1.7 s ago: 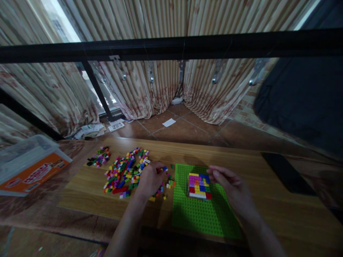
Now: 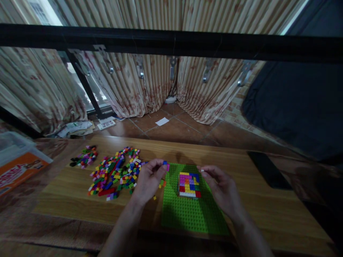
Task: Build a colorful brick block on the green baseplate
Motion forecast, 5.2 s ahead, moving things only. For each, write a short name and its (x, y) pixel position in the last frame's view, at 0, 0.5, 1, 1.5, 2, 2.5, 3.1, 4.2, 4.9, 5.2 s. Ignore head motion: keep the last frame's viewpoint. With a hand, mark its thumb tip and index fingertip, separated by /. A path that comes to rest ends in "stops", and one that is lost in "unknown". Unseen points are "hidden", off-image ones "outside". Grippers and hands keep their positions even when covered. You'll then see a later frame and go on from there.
small white brick: (203, 170) (194, 177) stops
small blue brick: (165, 163) (163, 163) (163, 162) (162, 162) (165, 163) (176, 171) (181, 174) (200, 175) (194, 178) (192, 178)
small pink brick: (168, 167) (166, 167) (164, 166) (164, 166) (167, 167) (170, 169) (175, 172) (169, 171) stops
small yellow-orange brick: hidden hidden hidden hidden hidden hidden (178, 173) (172, 169) stops
left hand: (169, 167)/(168, 168) (168, 166)/(166, 167) (166, 166)/(166, 166) (167, 166)/(166, 167) (169, 166)/(168, 167) (178, 177)/(179, 174) (179, 177)/(180, 178) (174, 173)/(170, 182) stops
right hand: (202, 174)/(200, 172) (195, 178)/(194, 177) (194, 177)/(194, 173) (195, 176)/(196, 167) (213, 168)/(215, 162) (191, 176)/(188, 170) (185, 178)/(181, 175) (201, 177)/(197, 172) (195, 180)/(192, 178) (194, 180)/(191, 178)

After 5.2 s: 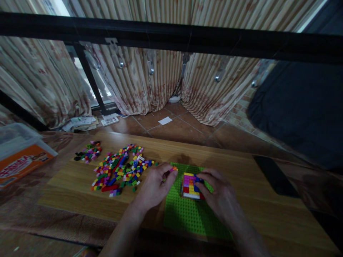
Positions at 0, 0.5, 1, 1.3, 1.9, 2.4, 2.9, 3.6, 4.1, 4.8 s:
left hand: (176, 172)/(173, 182) (176, 172)/(172, 182) (175, 171)/(171, 181) (173, 169)/(170, 179) (173, 169)/(169, 179) (175, 172)/(171, 181) (179, 175)/(176, 184) (173, 170)/(171, 179) (152, 169)/(152, 174) (149, 171)/(150, 174)
right hand: (198, 181)/(195, 179) (199, 180)/(195, 184) (203, 183)/(196, 187) (204, 184)/(195, 187) (209, 178)/(206, 171) (198, 174)/(196, 170) (196, 175)/(193, 170) (212, 169)/(209, 168) (198, 178)/(196, 172) (209, 170)/(206, 168)

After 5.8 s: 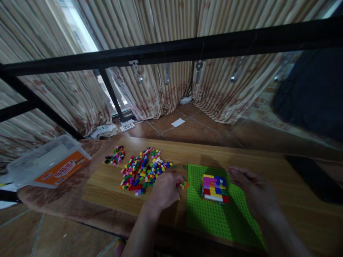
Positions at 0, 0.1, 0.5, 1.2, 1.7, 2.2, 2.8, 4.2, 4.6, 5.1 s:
small white brick: hidden hidden (180, 180) (200, 185) (219, 189) (223, 182) (223, 184) hidden hidden (219, 187)
left hand: (177, 186)/(183, 189) (175, 187)/(181, 189) (180, 182)/(182, 185) (209, 193)/(204, 195) (219, 191)/(214, 196) (202, 175)/(200, 181) (199, 175)/(198, 181) (193, 173)/(193, 179) (189, 172)/(188, 178) (171, 168)/(172, 170)
right hand: (231, 170)/(230, 169) (232, 170)/(230, 170) (229, 170)/(226, 170) (207, 198)/(201, 195) (224, 191)/(222, 193) (227, 183)/(223, 185) (227, 183)/(222, 187) (222, 178)/(219, 177) (221, 178)/(218, 179) (226, 177)/(221, 177)

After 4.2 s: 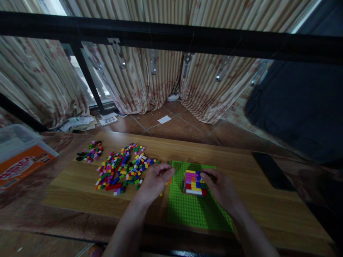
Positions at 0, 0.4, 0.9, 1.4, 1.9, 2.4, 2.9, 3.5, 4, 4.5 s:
small pink brick: hidden hidden hidden hidden hidden (182, 174) (186, 176) (172, 169) stops
small yellow-orange brick: hidden hidden hidden hidden hidden (187, 173) (194, 173) (196, 176) (192, 177) (193, 178)
left hand: (176, 170)/(176, 175) (172, 169)/(171, 174) (155, 165)/(155, 168) (160, 176)/(160, 178) (161, 174)/(161, 173) (185, 179)/(188, 175) (189, 179)/(189, 176) (175, 173)/(176, 170) stops
right hand: (202, 173)/(200, 173) (201, 174)/(199, 174) (205, 173)/(202, 173) (208, 169)/(205, 170) (208, 170)/(205, 169) (188, 177)/(184, 173) (198, 174)/(195, 174) (198, 177)/(193, 178) (194, 177)/(189, 178) (202, 173)/(199, 168)

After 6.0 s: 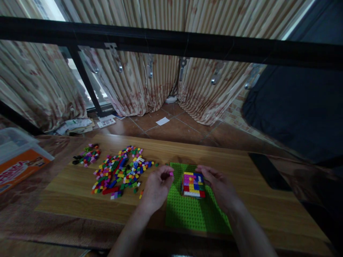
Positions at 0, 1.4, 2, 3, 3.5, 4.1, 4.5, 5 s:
small pink brick: (171, 173) (198, 178) (196, 183) (196, 181) (198, 183) (198, 182) (205, 179) (205, 177)
left hand: (174, 177)/(176, 174) (178, 175)/(178, 169) (177, 176)/(179, 172) (191, 191)/(197, 186) (191, 190)/(197, 184) (193, 192)/(199, 186) (189, 188)/(196, 183) (188, 188)/(194, 182)
right hand: (200, 169)/(197, 168) (196, 183)/(194, 176) (198, 185)/(195, 180) (198, 186)/(195, 176) (199, 188)/(194, 179) (198, 186)/(195, 181) (205, 180)/(203, 177) (204, 181)/(199, 173)

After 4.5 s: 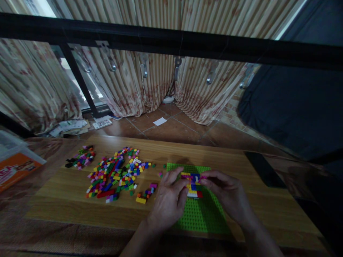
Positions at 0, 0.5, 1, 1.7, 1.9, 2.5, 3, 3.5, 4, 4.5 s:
small pink brick: (202, 179) (202, 177) (197, 181) (192, 181) (192, 181) (190, 180) (191, 182) (192, 184) (192, 184) hidden
green and orange brick piece: hidden hidden hidden hidden hidden hidden hidden (165, 183) (165, 183) (182, 183)
left hand: (186, 189)/(193, 184) (185, 189)/(191, 183) (188, 194)/(195, 182) (186, 196)/(193, 183) (186, 197)/(192, 183) (182, 189)/(189, 184) (171, 181)/(177, 177) (155, 186)/(164, 178) (163, 185)/(168, 184) (181, 189)/(183, 184)
right hand: (202, 181)/(200, 178) (201, 181)/(196, 174) (196, 184)/(192, 177) (196, 184)/(190, 184) (196, 185)/(190, 185) (195, 183)/(191, 182) (194, 182)/(191, 190) (203, 176)/(201, 176) (198, 180)/(194, 178) (183, 186)/(180, 182)

